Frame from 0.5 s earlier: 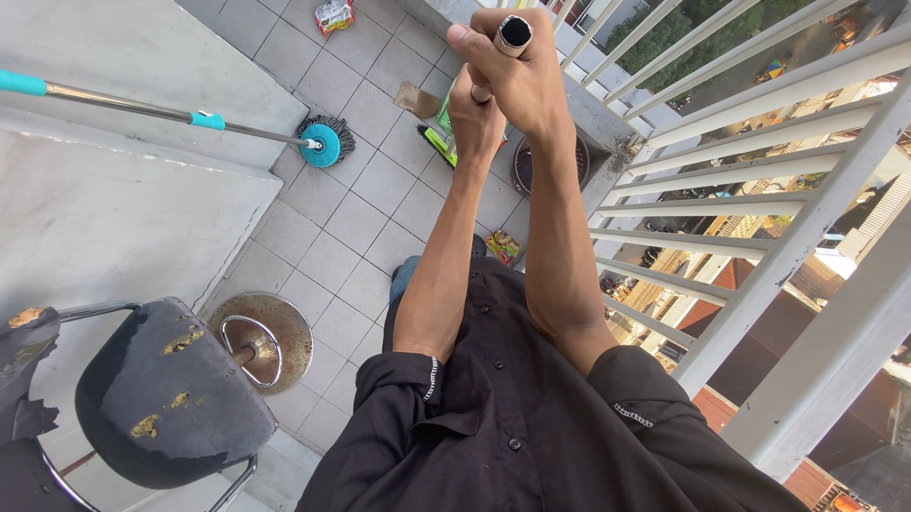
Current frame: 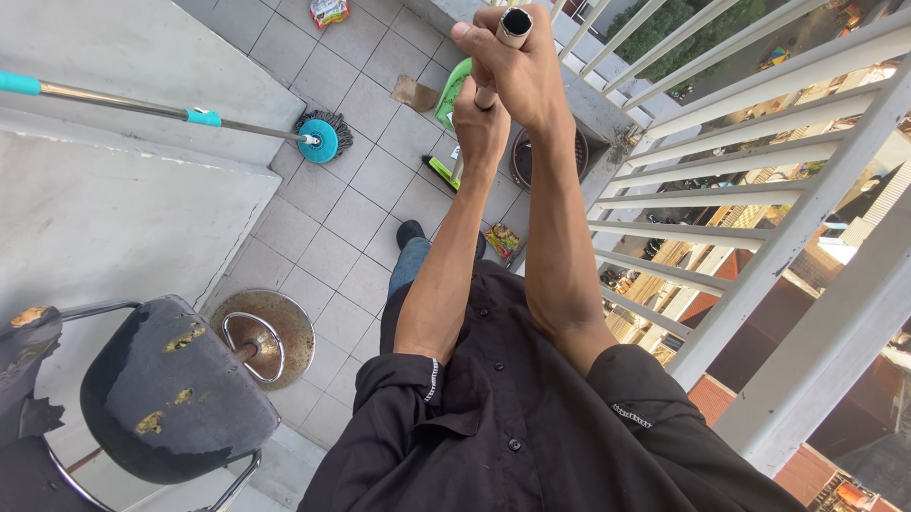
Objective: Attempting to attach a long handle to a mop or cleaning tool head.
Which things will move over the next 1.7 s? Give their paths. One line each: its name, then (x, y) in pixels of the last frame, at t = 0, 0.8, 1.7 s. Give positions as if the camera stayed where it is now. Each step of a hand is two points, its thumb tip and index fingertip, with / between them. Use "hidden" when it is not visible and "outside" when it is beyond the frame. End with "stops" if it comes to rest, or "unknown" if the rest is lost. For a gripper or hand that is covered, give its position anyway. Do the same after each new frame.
long-handled broom with green head: (485, 98) (482, 83) (489, 70)
left hand: (501, 81)/(496, 91) (511, 67)/(497, 59) (522, 51)/(500, 46)
right hand: (460, 28)/(489, 70) (452, 32)/(479, 62) (463, 12)/(494, 47)

